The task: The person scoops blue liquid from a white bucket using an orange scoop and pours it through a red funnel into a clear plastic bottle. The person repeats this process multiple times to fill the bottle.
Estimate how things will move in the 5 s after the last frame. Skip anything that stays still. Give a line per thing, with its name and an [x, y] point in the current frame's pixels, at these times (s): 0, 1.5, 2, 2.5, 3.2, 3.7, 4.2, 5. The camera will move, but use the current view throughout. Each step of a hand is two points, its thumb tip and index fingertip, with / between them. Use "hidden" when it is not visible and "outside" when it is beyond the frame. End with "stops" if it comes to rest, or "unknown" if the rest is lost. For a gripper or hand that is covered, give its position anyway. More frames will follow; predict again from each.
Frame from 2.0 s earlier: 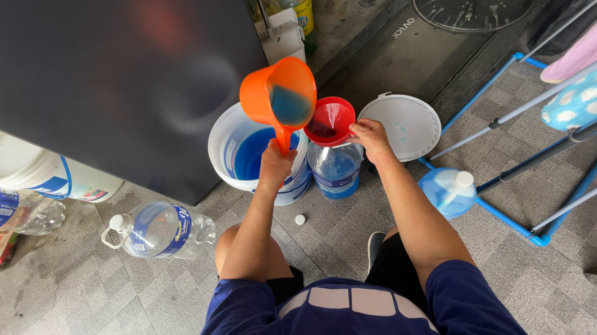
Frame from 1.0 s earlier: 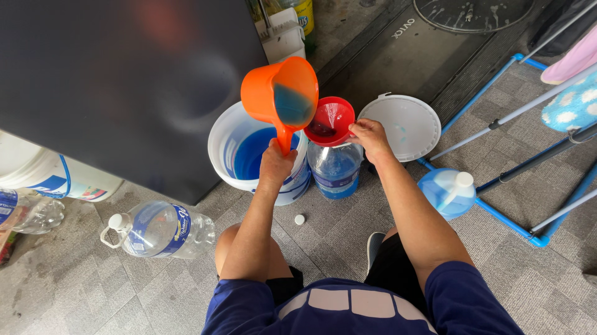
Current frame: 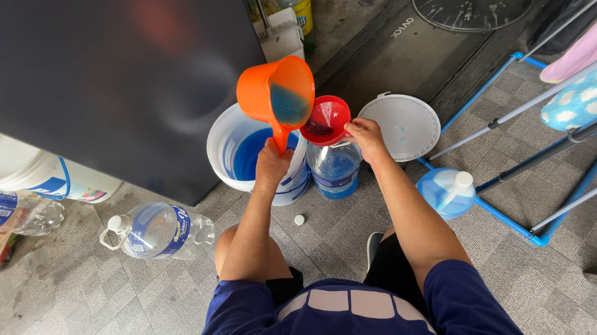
orange plastic scoop: [276, 93] [274, 92] [274, 92] [273, 92] [274, 92] [273, 91] [277, 88] [285, 84]

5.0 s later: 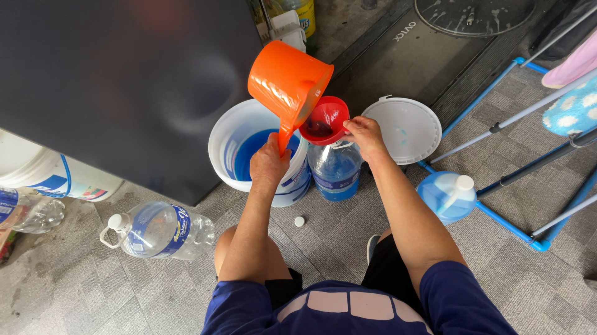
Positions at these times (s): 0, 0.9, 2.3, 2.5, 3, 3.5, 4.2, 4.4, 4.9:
orange plastic scoop: [288, 84] [287, 87] [254, 143] [260, 148] [257, 133] [269, 105] [273, 91] stops
left hand: [290, 153]/[277, 143] [289, 152]/[277, 143] [267, 160]/[261, 159] [271, 161]/[265, 159] [261, 154]/[259, 159] [273, 141]/[271, 139] [280, 137]/[274, 131] stops
right hand: [346, 121]/[346, 125] [348, 119]/[347, 124] [349, 125]/[351, 109] [349, 126]/[352, 108] [349, 126]/[351, 100] stops

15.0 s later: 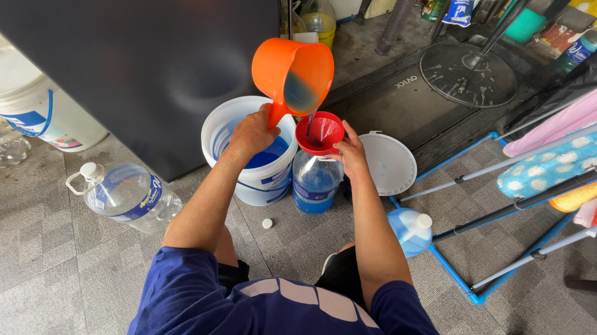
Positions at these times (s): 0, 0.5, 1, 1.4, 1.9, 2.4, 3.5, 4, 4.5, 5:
orange plastic scoop: [293, 77] [293, 77] [293, 76] [293, 75] [293, 75] [292, 74] [292, 75] [296, 74] [301, 75] [292, 90]
left hand: [276, 132]/[269, 106] [275, 132]/[269, 106] [275, 133]/[268, 105] [274, 134]/[268, 105] [273, 134]/[267, 104] [272, 134]/[264, 104] [272, 137]/[266, 106] [272, 138]/[270, 108] [273, 142]/[275, 110] [277, 146]/[272, 114]

